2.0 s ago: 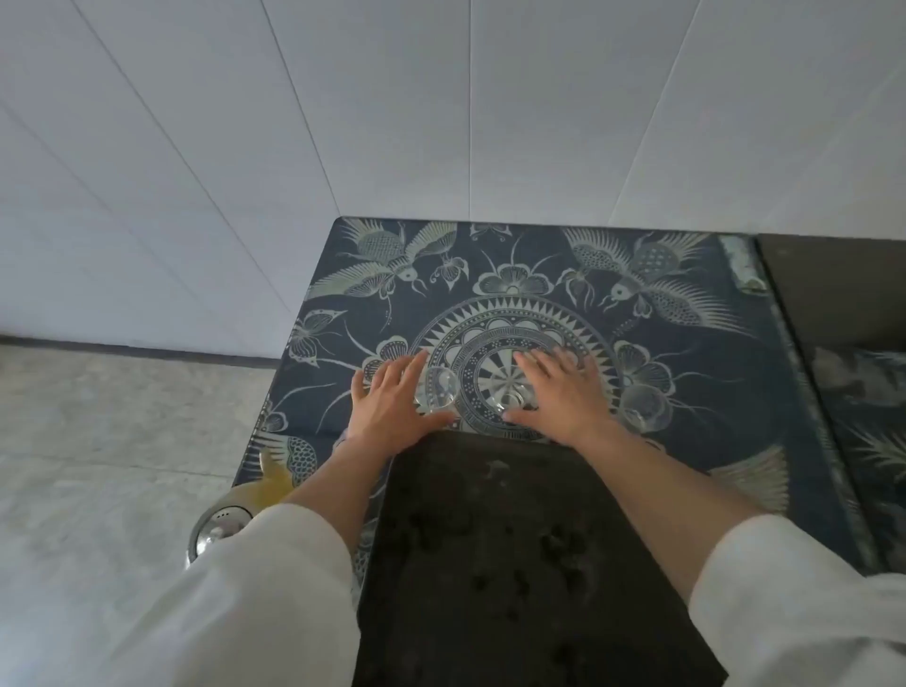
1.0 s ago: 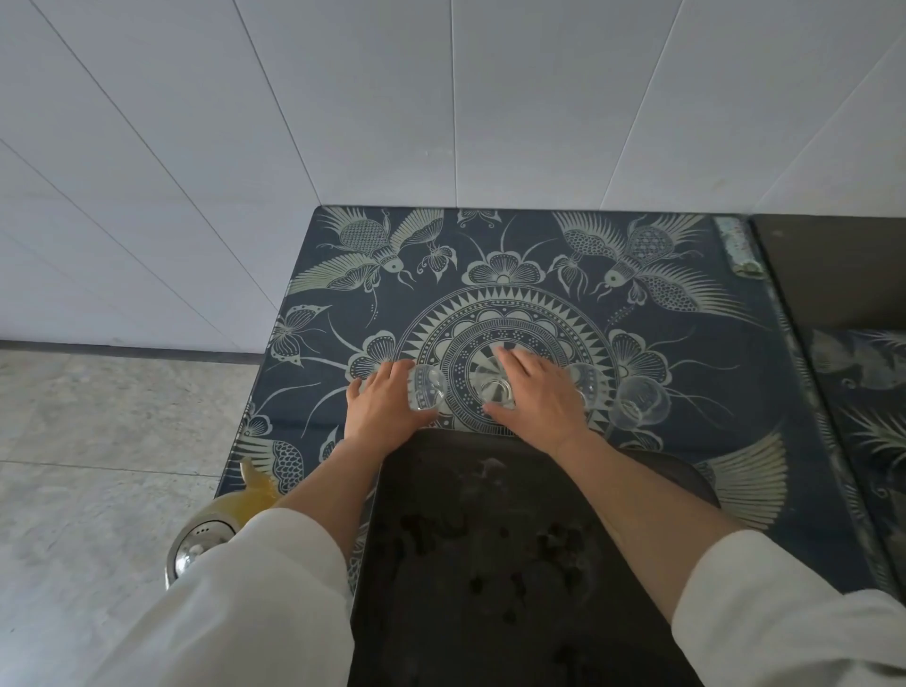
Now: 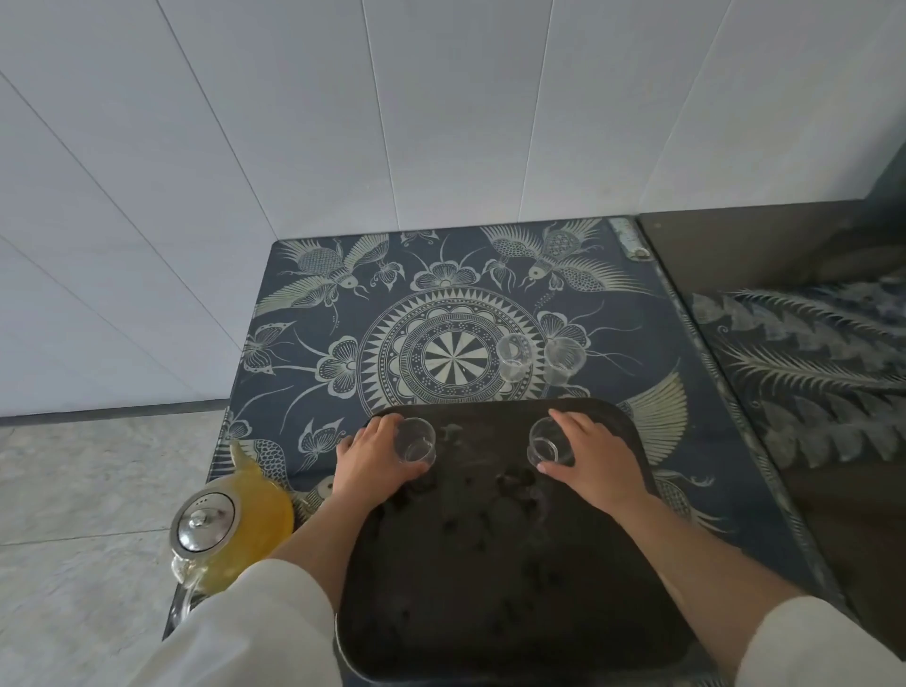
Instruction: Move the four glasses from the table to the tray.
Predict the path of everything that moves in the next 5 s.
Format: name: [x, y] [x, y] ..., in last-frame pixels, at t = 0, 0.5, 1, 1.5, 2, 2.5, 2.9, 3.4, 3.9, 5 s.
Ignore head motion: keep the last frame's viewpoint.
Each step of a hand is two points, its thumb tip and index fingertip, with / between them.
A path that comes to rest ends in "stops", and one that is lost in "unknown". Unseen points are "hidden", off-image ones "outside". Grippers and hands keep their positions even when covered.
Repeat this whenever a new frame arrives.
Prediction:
clear plastic glass: [415, 442] [424, 451] [429, 457] stops
clear plastic glass: [549, 443] [569, 458] stops
clear plastic glass: [515, 356] [515, 356] [515, 356] [515, 356] [515, 356] [518, 354] [517, 350] [485, 351] [431, 421] [433, 561]
clear plastic glass: [562, 358] [562, 358] [562, 358] [562, 358] [562, 358] [560, 360] [563, 356] [565, 355] [558, 426] [570, 558]
left hand: [430, 459]/[403, 417] [438, 474]/[413, 424] [449, 471]/[410, 408] [483, 417]/[447, 366] [523, 377]/[495, 330] [529, 372]/[510, 325] [527, 367]/[508, 325] [506, 370]/[475, 326] [454, 441]/[421, 380] [453, 594]/[423, 525]
right hand: [538, 461]/[552, 406] [554, 479]/[572, 423] [549, 478]/[579, 415] [562, 417]/[592, 373] [569, 381]/[592, 338] [552, 371]/[572, 327] [555, 365]/[572, 325] [552, 369]/[572, 326] [540, 451]/[569, 393] [558, 584]/[575, 513]

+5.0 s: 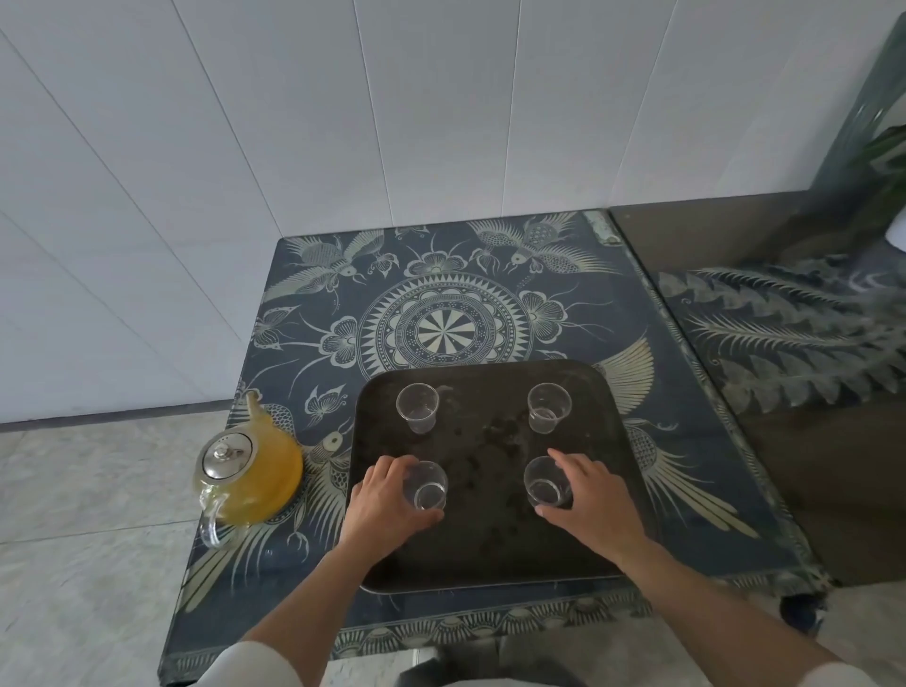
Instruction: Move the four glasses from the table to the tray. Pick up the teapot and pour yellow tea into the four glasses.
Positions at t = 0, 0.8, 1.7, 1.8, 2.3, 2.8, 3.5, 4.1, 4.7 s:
left hand: [443, 508]/[417, 457] [452, 523]/[415, 458] [321, 529]/[280, 498] [284, 529]/[252, 510] [216, 531]/[202, 526] [216, 520]/[233, 523] [218, 497]/[236, 533] [203, 502]/[219, 540] [194, 506]/[164, 547]
right hand: [535, 500]/[550, 445] [543, 512]/[557, 443] [384, 490]/[394, 431] [345, 495]/[362, 434] [259, 468]/[285, 427] [251, 428]/[271, 418] [233, 417]/[257, 424] [243, 425]/[263, 433] [242, 416]/[267, 423]

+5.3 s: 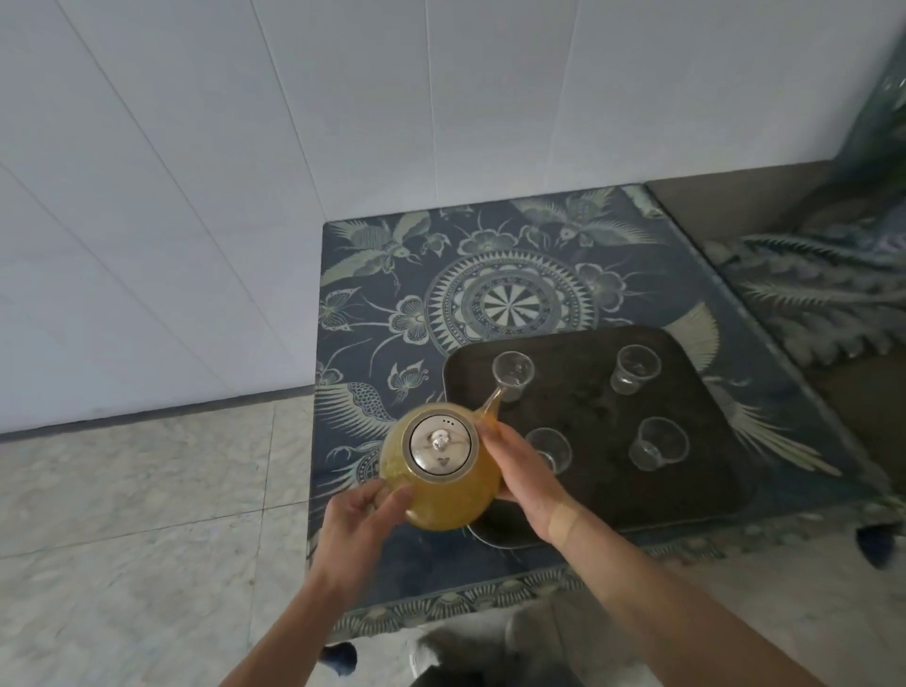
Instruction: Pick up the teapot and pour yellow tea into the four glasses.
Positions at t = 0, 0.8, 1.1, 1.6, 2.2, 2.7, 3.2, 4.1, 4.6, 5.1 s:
glass teapot with metal lid: [440, 465] [477, 499] [481, 502] [487, 507] [490, 512] [485, 512] [477, 518] stops
left hand: [413, 485]/[398, 531] [457, 514]/[436, 551] [461, 517]/[449, 553] [482, 512]/[469, 548] [484, 506]/[476, 542] [486, 503]/[476, 537] [489, 509]/[460, 550] [465, 517]/[462, 547] [464, 514]/[461, 551] [474, 508]/[458, 550]
right hand: [477, 414]/[462, 422] [517, 453]/[496, 462] [520, 457]/[497, 468] [523, 464]/[502, 479] [526, 464]/[500, 488] [518, 466]/[492, 491] [511, 472]/[483, 499] stops

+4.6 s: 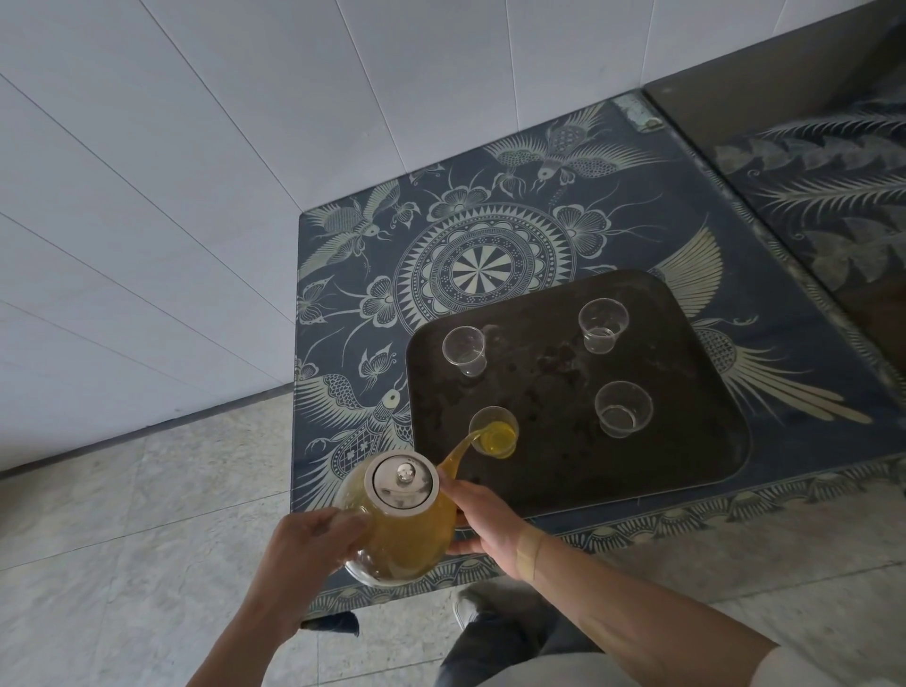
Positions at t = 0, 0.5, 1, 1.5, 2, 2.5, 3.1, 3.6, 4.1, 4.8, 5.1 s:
glass teapot with metal lid: [398, 517] [398, 515] [398, 511] [396, 508] [396, 512] [399, 511] [406, 509] [410, 495] [368, 459] [355, 389] [364, 378]
left hand: [369, 514]/[356, 554] [372, 510]/[355, 552] [373, 505]/[351, 546] [367, 504]/[350, 540] [369, 505]/[357, 538] [368, 506]/[357, 538] [374, 512]/[369, 537] [373, 508]/[358, 544] [324, 475]/[309, 506] [314, 384]/[316, 414] [334, 368]/[332, 396]
right hand: [435, 466]/[421, 493] [435, 465]/[422, 493] [438, 461]/[425, 491] [438, 460]/[425, 493] [437, 462]/[424, 495] [438, 463]/[425, 496] [442, 456]/[433, 488] [446, 445]/[437, 462] [408, 420]/[403, 427] [394, 361]/[393, 369] [405, 352]/[400, 365]

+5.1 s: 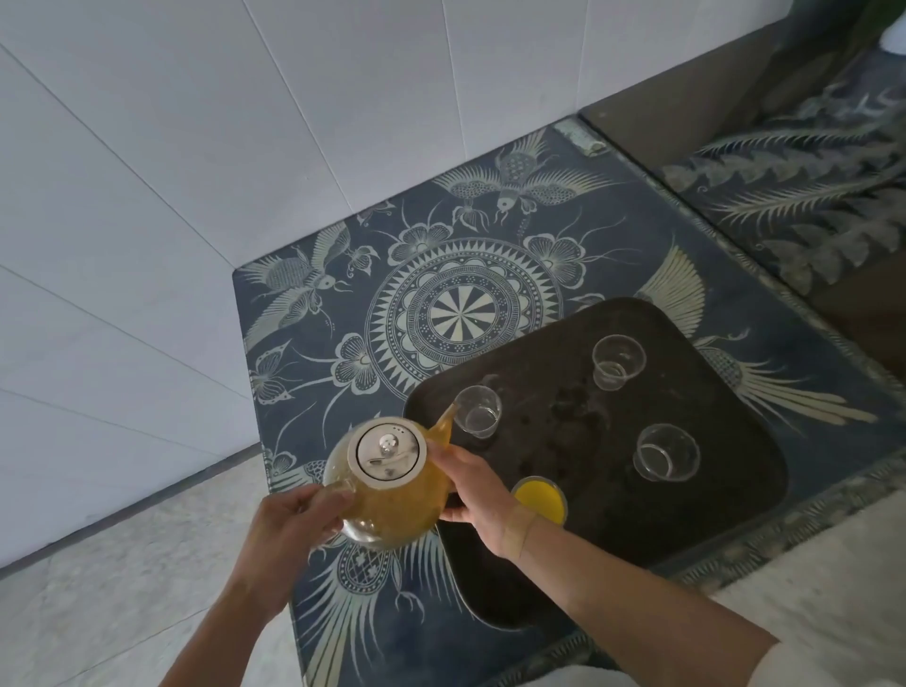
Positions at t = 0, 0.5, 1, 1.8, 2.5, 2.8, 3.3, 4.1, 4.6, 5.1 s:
left hand: [357, 487]/[353, 517] [361, 467]/[370, 491] [365, 465]/[371, 489] [362, 461]/[367, 485] [360, 459]/[364, 486] [359, 461]/[360, 488] [357, 460]/[359, 488] [354, 463]/[350, 495] stops
right hand: [426, 438]/[415, 449] [429, 430]/[416, 448] [430, 434]/[413, 455] [429, 434]/[412, 457] [428, 436]/[410, 459] [424, 438]/[406, 461] [422, 439]/[406, 464] stops

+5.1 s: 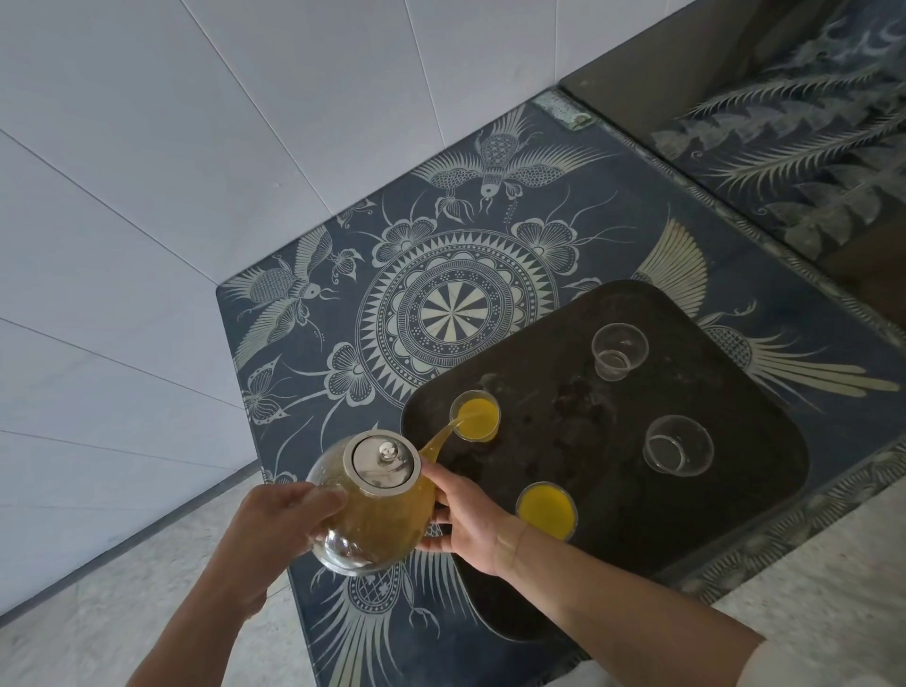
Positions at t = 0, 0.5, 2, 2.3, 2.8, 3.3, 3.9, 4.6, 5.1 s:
glass teapot with metal lid: [371, 501] [369, 499] [383, 482] [377, 483] [402, 500] [547, 532] [701, 585] [669, 585] [664, 572]
left hand: [344, 490]/[343, 527] [347, 488]/[337, 525] [356, 484]/[352, 524] [345, 493]/[347, 527] [355, 546]/[368, 547] [531, 611]/[493, 598] [764, 671]/outside [694, 620]/[662, 685] [651, 583]/[689, 645]
right hand: [413, 456]/[398, 482] [411, 454]/[399, 481] [424, 437]/[417, 456] [420, 434]/[415, 447] [447, 436]/[443, 447] [579, 453]/[553, 460] [700, 493]/[665, 505] [673, 505]/[643, 533] [671, 502]/[645, 533]

